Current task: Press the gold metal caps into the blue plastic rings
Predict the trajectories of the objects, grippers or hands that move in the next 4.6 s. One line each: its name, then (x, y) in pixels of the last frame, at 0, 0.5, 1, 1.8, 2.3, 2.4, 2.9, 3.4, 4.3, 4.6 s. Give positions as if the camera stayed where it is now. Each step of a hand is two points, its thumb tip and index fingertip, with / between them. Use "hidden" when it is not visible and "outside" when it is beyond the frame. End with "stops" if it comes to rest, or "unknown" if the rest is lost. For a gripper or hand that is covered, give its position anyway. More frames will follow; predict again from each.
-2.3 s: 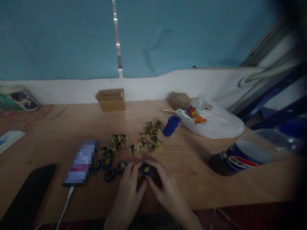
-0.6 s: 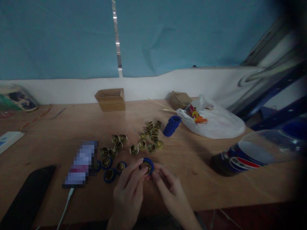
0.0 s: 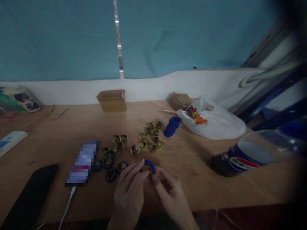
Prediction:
blue plastic ring with gold cap: (148, 169) (148, 170) (147, 168) (146, 177) (143, 183) (143, 180) (139, 171) (143, 174) (136, 174) (135, 172)
left hand: (140, 176)/(149, 172) (139, 173)/(146, 170) (140, 171)/(145, 168) (138, 175)/(143, 178) (137, 174)/(141, 179) (135, 172)/(140, 175) (144, 178)/(141, 165) (144, 181)/(144, 168) (139, 178)/(137, 167) (139, 175)/(136, 165)
right hand: (151, 175)/(146, 174) (150, 174)/(146, 177) (152, 172)/(145, 172) (153, 175)/(148, 175) (151, 180)/(145, 180) (151, 179)/(145, 176) (148, 181)/(144, 172) (163, 167)/(160, 163) (153, 129)/(151, 130) (133, 131)/(132, 127)

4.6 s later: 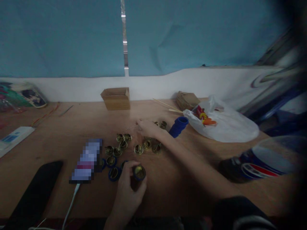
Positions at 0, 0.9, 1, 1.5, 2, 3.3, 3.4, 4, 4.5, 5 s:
blue plastic ring with gold cap: (139, 172) (140, 173) (137, 173) (136, 174) (143, 179) (146, 176) (146, 176) (146, 176) (147, 177) (148, 181)
left hand: (143, 176)/(140, 165) (143, 176)/(141, 165) (141, 175)/(141, 166) (144, 161)/(144, 170) (151, 169)/(152, 178) (148, 181)/(141, 160) (148, 181)/(144, 162) (150, 181)/(148, 163) (149, 183)/(146, 163) (148, 187)/(149, 169)
right hand: (137, 130)/(136, 127) (134, 122)/(134, 121) (136, 120)/(137, 120) (142, 152)/(146, 155) (155, 161)/(158, 165) (166, 169)/(164, 175) (165, 171)/(163, 178) (165, 165)/(160, 183) (161, 172)/(160, 186) (153, 187)/(156, 187)

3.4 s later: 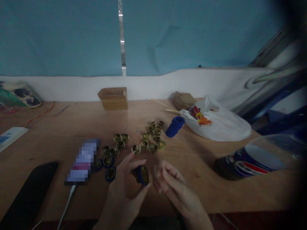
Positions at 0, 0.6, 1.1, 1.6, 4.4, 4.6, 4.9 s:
blue plastic ring with gold cap: (143, 175) (143, 176) (143, 177) (144, 181) (140, 189) (140, 189) (143, 185)
left hand: (145, 180)/(140, 162) (146, 181)/(144, 162) (146, 183)/(143, 162) (145, 186)/(146, 168) (139, 194)/(136, 184) (143, 187)/(135, 183) (143, 190)/(141, 185)
right hand: (161, 169)/(160, 176) (161, 164)/(157, 182) (158, 171)/(157, 185) (149, 186)/(153, 186) (147, 191)/(148, 189) (149, 185)/(153, 184) (151, 182)/(152, 186)

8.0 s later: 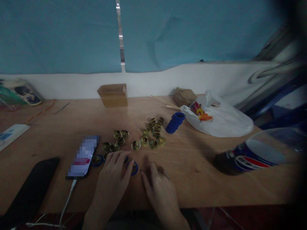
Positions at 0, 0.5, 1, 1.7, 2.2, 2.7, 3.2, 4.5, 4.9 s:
gold metal cap: (136, 145) (136, 145) (136, 145) (136, 145) (133, 142) (128, 160) (135, 170) (142, 179) (143, 176)
left hand: (130, 162)/(131, 155) (142, 186)/(146, 173) (147, 190)/(151, 172) (137, 149)/(140, 137) (132, 146)/(136, 140) (129, 165)/(124, 155) (134, 175)/(138, 161) (140, 178)/(144, 171) (140, 177)/(147, 170)
right hand: (146, 171)/(147, 171) (158, 166)/(154, 166) (157, 168)/(155, 169) (151, 174)/(152, 173) (148, 174)/(151, 174) (148, 176)/(150, 174) (153, 173)/(156, 183) (153, 176)/(152, 183) (154, 180)/(156, 186)

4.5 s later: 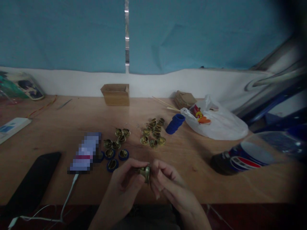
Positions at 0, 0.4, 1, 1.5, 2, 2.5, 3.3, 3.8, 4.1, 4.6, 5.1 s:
gold metal cap: (145, 173) (146, 170) (146, 170) (140, 172) (138, 175) (139, 174) (145, 174) (141, 170) (142, 166) (142, 164) (146, 163)
left hand: (143, 173)/(146, 167) (144, 171)/(150, 165) (143, 172)/(149, 164) (134, 168)/(142, 165) (131, 171)/(136, 174) (132, 174)/(138, 175) (137, 173)/(142, 174) (132, 166)/(138, 169) (135, 164)/(136, 166) (139, 166)/(129, 165) (142, 165)/(132, 165)
right hand: (156, 170)/(154, 178) (157, 174)/(157, 180) (150, 172)/(155, 181) (146, 179)/(150, 186) (147, 181)/(143, 197) (147, 178)/(141, 189) (152, 183)/(139, 183) (147, 178)/(142, 178) (149, 176)/(144, 176) (145, 180)/(141, 172) (148, 178)/(143, 171)

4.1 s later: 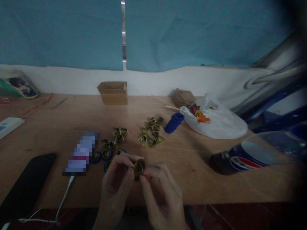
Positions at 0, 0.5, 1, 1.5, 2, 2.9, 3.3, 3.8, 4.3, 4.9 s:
gold metal cap: (139, 169) (138, 166) (142, 166) (140, 165) (134, 164) (150, 171) (148, 169) (146, 166) (147, 166) (144, 169)
blue plastic ring: (179, 116) (179, 116) (179, 116) (179, 116) (179, 116) (179, 116) (179, 116) (147, 165) (146, 165) (144, 169)
left hand: (132, 167)/(133, 169) (136, 169)/(126, 167) (138, 167)/(129, 167) (135, 170)/(125, 169) (138, 168)/(138, 167) (153, 175)/(155, 163) (151, 174)/(151, 165) (150, 172)/(149, 159) (143, 168)/(146, 158) (139, 167)/(139, 157)
right hand: (146, 178)/(140, 179) (142, 183)/(138, 175) (145, 181)/(140, 174) (143, 181)/(140, 174) (158, 176)/(157, 169) (184, 137)/(185, 137) (178, 116)/(179, 109) (151, 173)/(147, 160) (150, 173)/(145, 158) (155, 169)/(151, 157)

